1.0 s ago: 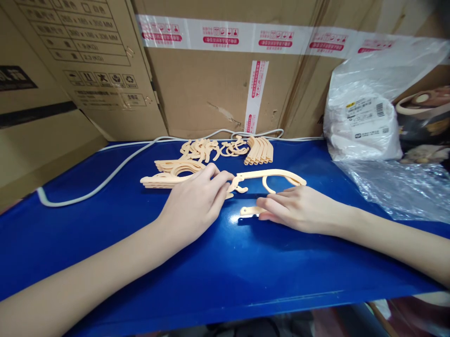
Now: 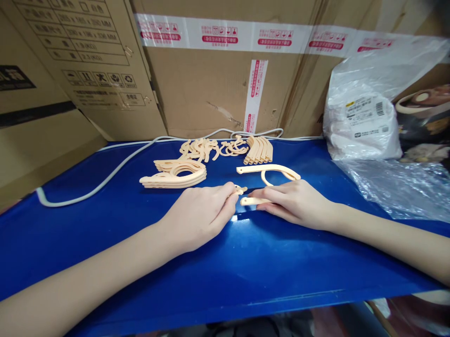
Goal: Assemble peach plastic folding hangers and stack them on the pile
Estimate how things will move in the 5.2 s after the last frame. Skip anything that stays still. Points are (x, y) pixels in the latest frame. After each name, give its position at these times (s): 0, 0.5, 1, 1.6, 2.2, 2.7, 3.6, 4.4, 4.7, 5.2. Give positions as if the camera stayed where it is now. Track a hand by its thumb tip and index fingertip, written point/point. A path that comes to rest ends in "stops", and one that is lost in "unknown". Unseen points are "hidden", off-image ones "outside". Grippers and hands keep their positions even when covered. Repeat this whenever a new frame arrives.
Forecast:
peach folding hanger body: (274, 183) (273, 183) (272, 186) (271, 186) (268, 190) (269, 188) (269, 188) (266, 191) stops
peach plastic hanger clip: (237, 191) (236, 201) (236, 201) (236, 203) (236, 202) (235, 202) (236, 202) hidden hidden (232, 211)
left hand: (236, 196)/(228, 209) (243, 212)/(228, 213) (238, 207)/(228, 208) (234, 208)/(227, 202) (240, 209)/(226, 209) (239, 209)/(221, 211) (236, 208)/(224, 207) (241, 209)/(223, 210) (242, 208)/(222, 211) (238, 210)/(224, 213)
right hand: (261, 207)/(251, 201) (260, 208)/(250, 199) (258, 208)/(249, 200) (258, 208)/(247, 201) (257, 212)/(247, 207) (257, 210)/(246, 202) (258, 210)/(245, 202) (258, 211)/(242, 206) stops

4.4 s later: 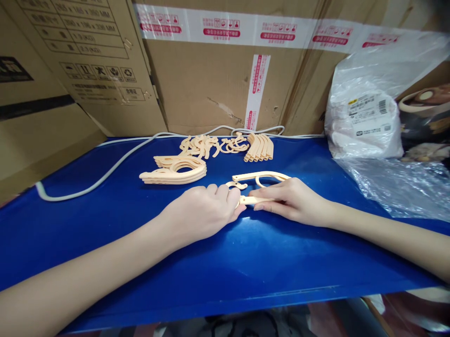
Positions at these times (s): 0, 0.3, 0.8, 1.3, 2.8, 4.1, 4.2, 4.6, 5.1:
peach plastic hanger clip: hidden hidden (233, 206) (232, 207) hidden (209, 207) (209, 203) (221, 196) (239, 191)
left hand: (242, 204)/(224, 205) (242, 203)/(222, 206) (239, 205)/(224, 208) (239, 206)/(222, 212) (246, 207)/(232, 211) (223, 222)/(231, 221) (221, 221)/(231, 222) (221, 220)/(229, 223) (225, 206)/(235, 221)
right hand: (258, 206)/(243, 202) (258, 207)/(242, 202) (258, 209)/(243, 205) (258, 209)/(244, 204) (258, 215)/(247, 204) (264, 178)/(256, 179) stops

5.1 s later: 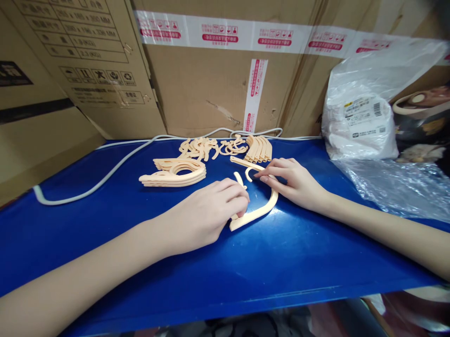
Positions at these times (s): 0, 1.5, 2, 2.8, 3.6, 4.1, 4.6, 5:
peach folding hanger body: (264, 191) (261, 192) (260, 198) (257, 212) (261, 230) (252, 228) (223, 208) (222, 199)
peach plastic hanger clip: (239, 194) (242, 213) (244, 215) (247, 220) (240, 215) (235, 212) (236, 193) (236, 188)
peach plastic hanger clip: (234, 186) (234, 186) (234, 186) (234, 186) (234, 182) (257, 173) (286, 170) (273, 195)
left hand: (226, 208)/(235, 223) (248, 228)/(240, 216) (246, 229)/(243, 221) (249, 232)/(256, 221) (235, 230)/(250, 240) (247, 214)/(233, 205) (226, 197)/(232, 194) (226, 186)/(230, 188)
right hand: (263, 179)/(255, 179) (263, 178)/(255, 178) (264, 185)/(252, 187) (263, 201)/(253, 206) (259, 193)/(253, 193) (273, 165)/(273, 151) (278, 159)/(270, 160) (262, 199)/(253, 199)

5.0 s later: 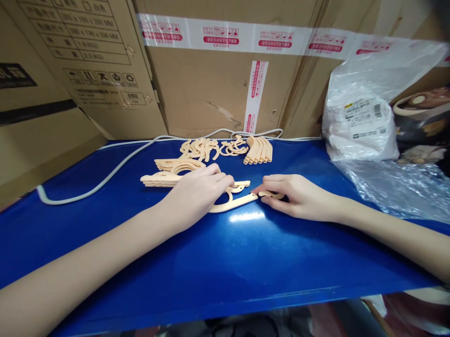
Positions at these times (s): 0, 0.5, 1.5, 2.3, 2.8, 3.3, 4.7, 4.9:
peach folding hanger body: (221, 198) (223, 201) (223, 191) (222, 191) (224, 191) (224, 193) (229, 205) (229, 204)
peach plastic hanger clip: (271, 195) (267, 180) (260, 186) (261, 191) (265, 194) (269, 198) (275, 212) (275, 201)
left hand: (226, 186)/(230, 188) (228, 187)/(228, 187) (247, 196)/(241, 202) (246, 201)/(245, 203) (247, 202)/(246, 205) (246, 204)/(247, 205) (237, 199)/(239, 188) (237, 197)/(237, 186)
right hand: (261, 199)/(252, 199) (266, 183)/(252, 187) (262, 188)/(261, 195) (259, 197)/(256, 202) (262, 199)/(257, 194) (260, 201)/(254, 195) (263, 234)/(274, 219) (263, 224)/(268, 214)

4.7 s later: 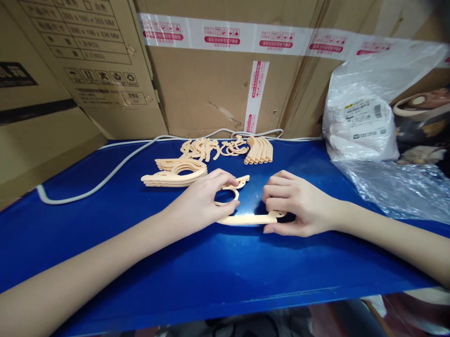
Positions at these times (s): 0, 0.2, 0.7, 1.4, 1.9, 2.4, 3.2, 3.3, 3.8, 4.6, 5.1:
peach folding hanger body: (231, 205) (231, 204) (230, 203) (231, 213) (231, 211) (229, 204) (238, 208) (244, 211) (252, 214) (246, 186) (245, 185)
peach plastic hanger clip: (238, 184) (237, 181) (235, 179) (236, 180) (238, 183) (239, 186) (230, 195) (234, 197) (233, 217) (229, 196) (228, 196)
peach plastic hanger clip: (277, 213) (277, 201) (265, 194) (245, 225) (248, 224) (243, 209) (249, 205) (254, 206) (238, 199) (230, 176) (232, 174)
left hand: (238, 200)/(241, 188) (239, 198)/(239, 186) (237, 195)/(239, 186) (239, 196)/(240, 188) (237, 200)/(242, 190) (238, 202)/(242, 192) (228, 192)/(244, 190) (226, 198)/(246, 190) (246, 251)/(250, 185) (236, 206)/(241, 164) (234, 202)/(243, 167)
right hand: (265, 234)/(276, 219) (265, 225)/(270, 214) (265, 223)/(262, 198) (263, 256)/(244, 232) (262, 242)/(242, 227) (258, 215)/(246, 210) (264, 195)/(256, 192) (265, 194)/(256, 191) (264, 207)/(249, 200) (265, 184)/(270, 193) (263, 185)/(262, 193)

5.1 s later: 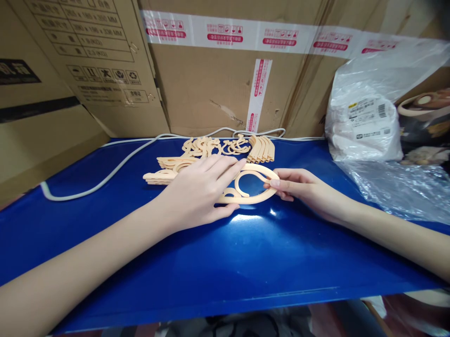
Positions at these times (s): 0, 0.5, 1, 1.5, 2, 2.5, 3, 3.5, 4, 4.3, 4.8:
peach folding hanger body: (247, 183) (198, 144) (177, 162) (181, 165) (182, 166) (183, 166) (182, 166) stops
peach plastic hanger clip: (231, 194) (181, 152) hidden hidden hidden hidden hidden (163, 168) stops
peach plastic hanger clip: (235, 172) (181, 139) hidden hidden hidden hidden hidden hidden hidden hidden hidden
left hand: (237, 200)/(246, 165) (196, 159)/(196, 133) (173, 164)/(175, 146) (173, 172)/(179, 151) (175, 173)/(179, 153) (175, 174)/(179, 154) (173, 176)/(179, 151) (159, 160)/(165, 150) stops
right hand: (267, 184)/(265, 191) (264, 194)/(251, 180) unknown

